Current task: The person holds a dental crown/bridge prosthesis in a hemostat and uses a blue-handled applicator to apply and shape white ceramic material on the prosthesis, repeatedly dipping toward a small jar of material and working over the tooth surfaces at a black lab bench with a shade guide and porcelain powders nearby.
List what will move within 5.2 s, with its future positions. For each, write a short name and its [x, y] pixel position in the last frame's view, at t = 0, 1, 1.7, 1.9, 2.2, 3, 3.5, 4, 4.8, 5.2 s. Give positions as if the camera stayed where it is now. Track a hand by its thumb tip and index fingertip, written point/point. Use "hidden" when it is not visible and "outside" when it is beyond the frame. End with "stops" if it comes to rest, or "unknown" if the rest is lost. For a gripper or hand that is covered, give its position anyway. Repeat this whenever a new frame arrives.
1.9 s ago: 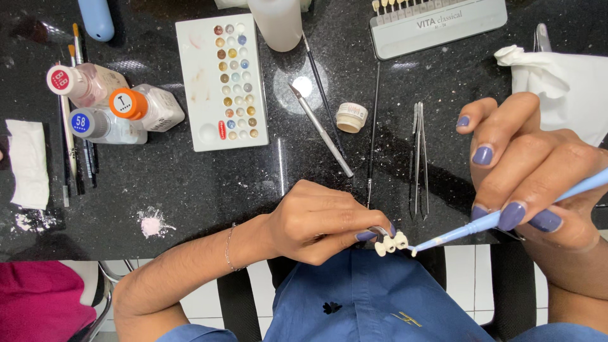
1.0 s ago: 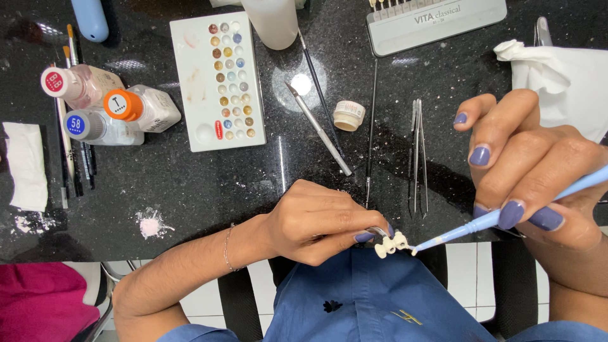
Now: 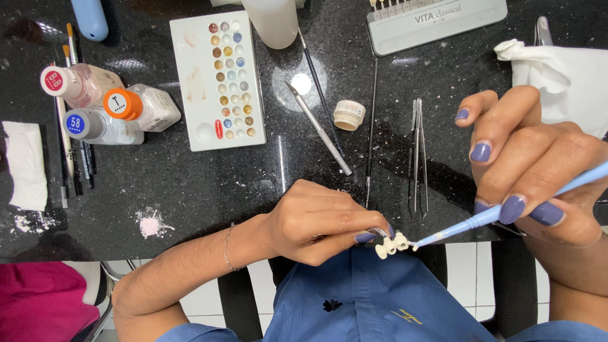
blue-handled applicator: [524, 202] [520, 202] [448, 154] [428, 159] [430, 154] [510, 201] [503, 204] [502, 208] [525, 185] [510, 197]
steel hemostat: [376, 230] [376, 231] [371, 254] [370, 252] [367, 233] [368, 221] [368, 221] [369, 221] [386, 221] [360, 210]
white dental bridge: [391, 245] [391, 246] [386, 275] [386, 271] [382, 248] [383, 234] [384, 234] [384, 236] [417, 236] [376, 229]
left hand: [366, 232]/[383, 223] [362, 232]/[381, 222] [363, 251]/[379, 246] [360, 250]/[375, 243] [358, 235]/[372, 224] [353, 221]/[374, 213] [353, 223]/[374, 213] [353, 223]/[374, 215] [363, 216]/[388, 208] [325, 200]/[357, 192]
right hand: [530, 204]/[519, 212] [527, 206]/[516, 216] [398, 141]/[398, 137] [386, 141]/[385, 135] [384, 135]/[386, 134] [509, 214]/[493, 212] [497, 214]/[488, 214] [497, 216]/[486, 215] [535, 170]/[515, 188] [504, 203]/[483, 211]

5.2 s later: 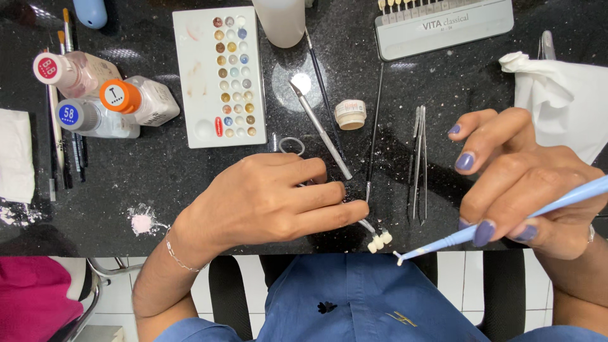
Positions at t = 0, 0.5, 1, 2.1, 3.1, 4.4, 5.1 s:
blue-handled applicator: [518, 219] [492, 201] [490, 208] [506, 207] [505, 205] [505, 206] [499, 209]
steel hemostat: [363, 222] [360, 220] [359, 218] [329, 198] stops
left hand: [327, 210]/[361, 204] [330, 202]/[357, 199] [326, 203]/[355, 196] [334, 191]/[353, 192] [335, 195]/[355, 195] stops
right hand: [512, 225]/[489, 230] [475, 217]/[455, 217] [481, 222]/[457, 219] [520, 218]/[496, 220] [513, 209]/[493, 216] [515, 210]/[495, 216] [508, 216]/[489, 223]

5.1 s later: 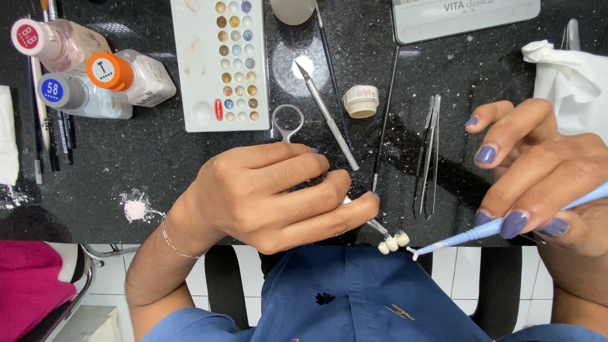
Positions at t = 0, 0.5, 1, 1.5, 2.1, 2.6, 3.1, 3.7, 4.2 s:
blue-handled applicator: [530, 217] [517, 221] [517, 220] [516, 221] [511, 225] [510, 221] [511, 220] [515, 220] [517, 219]
white dental bridge: [393, 243] [392, 241] [392, 238] [392, 235] [391, 235] [392, 233] stops
left hand: [350, 196]/[373, 195] [347, 195]/[373, 193] [346, 193]/[370, 190] [346, 191]/[373, 186] [342, 196]/[368, 189] [345, 194]/[372, 186] [346, 192]/[371, 185] stops
right hand: [542, 225]/[516, 230] [532, 233]/[501, 227] [540, 236]/[502, 227] [535, 233]/[503, 231] [529, 241]/[496, 233] [525, 235]/[493, 225] [530, 233]/[501, 224] stops

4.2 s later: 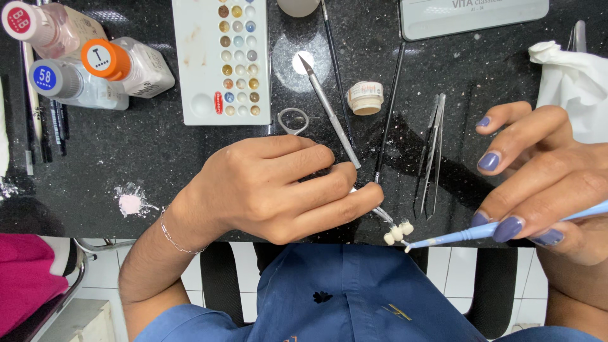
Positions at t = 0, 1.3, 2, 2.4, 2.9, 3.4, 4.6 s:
blue-handled applicator: [526, 224] [527, 221] [528, 221] [553, 204] [565, 181] [518, 206] [504, 238]
steel hemostat: [352, 190] [353, 190] [354, 191] [353, 189] [355, 211] [363, 230] [363, 235]
white dental bridge: [398, 233] [399, 234] [399, 235] [400, 231] [374, 144] [384, 161] [390, 170]
left hand: [346, 189]/[379, 182] [344, 191]/[376, 184] [349, 191]/[378, 185] [348, 182]/[379, 177] [362, 187]/[383, 184] [368, 210]/[387, 215] [369, 217]/[388, 220]
right hand: [541, 234]/[510, 233] [547, 232]/[514, 229] [557, 229]/[524, 224] [591, 198]/[546, 208] [592, 215]/[563, 198] [553, 225]/[535, 219] [508, 223]/[502, 223]

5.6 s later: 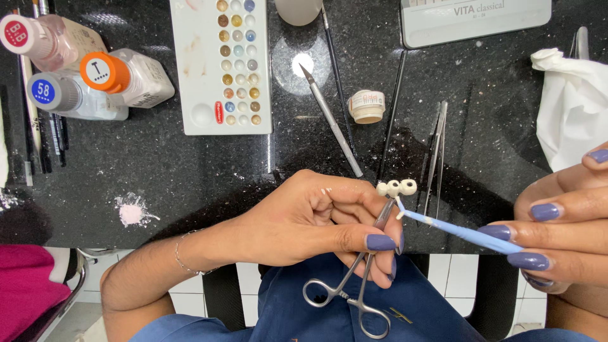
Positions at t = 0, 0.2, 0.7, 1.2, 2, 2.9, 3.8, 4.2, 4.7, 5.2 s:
blue-handled applicator: [511, 249] [572, 247] [545, 115] [482, 75] [479, 66] [467, 103] [546, 145] [523, 129] [493, 148] [439, 209]
steel hemostat: [369, 255] [367, 249] [364, 222] [348, 199] [342, 199] [337, 178] [336, 165] stops
white dental bridge: [395, 188] [393, 182] [372, 171] [360, 129] [354, 132] [342, 106] [334, 93] [333, 88] [334, 96] [330, 96]
left hand: [375, 237]/[395, 239] [377, 229]/[395, 232] [377, 202]/[391, 203] [358, 179]/[369, 170] [351, 178]/[362, 173] [344, 153]/[353, 150] [342, 142]/[348, 138] stops
right hand: [529, 221]/[516, 218] [544, 219]/[531, 216] [537, 144]/[545, 116] [453, 113]/[459, 97] [451, 97]/[467, 65] [433, 136]/[495, 96] [480, 140]/[472, 125] [440, 130]/[449, 126] [409, 147]/[423, 140] [392, 175]/[409, 177]

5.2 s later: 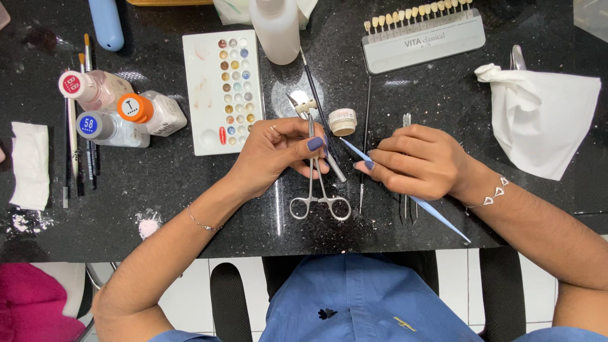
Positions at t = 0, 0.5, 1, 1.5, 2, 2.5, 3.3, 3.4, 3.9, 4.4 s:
blue-handled applicator: [403, 190] [402, 182] [407, 179] [469, 164] [439, 173] [412, 167] [474, 185] [456, 189] [433, 191] [441, 165]
steel hemostat: [314, 164] [322, 163] [330, 165] [337, 185] [328, 172] [326, 167] [337, 196] [343, 218] [336, 211] [335, 207]
white dental bridge: [306, 106] [310, 108] [318, 109] [332, 132] [314, 117] [312, 123] [330, 153] [344, 175] [336, 151] [339, 145]
left hand: [316, 142]/[325, 140] [321, 141]/[328, 139] [329, 142]/[336, 139] [339, 166]/[349, 162] [327, 148]/[335, 141] [325, 150]/[330, 144] [339, 179]/[346, 169] [344, 197]/[353, 188] [340, 185]/[350, 181] [339, 180]/[348, 178]
right hand: [363, 166]/[375, 165] [362, 156]/[376, 157] [361, 154]/[378, 152] [407, 159]/[434, 144] [379, 158]/[399, 150] [363, 150]/[378, 142] [420, 191]/[432, 170] [419, 197]/[432, 180] [406, 194]/[418, 185] [409, 169]/[414, 158]

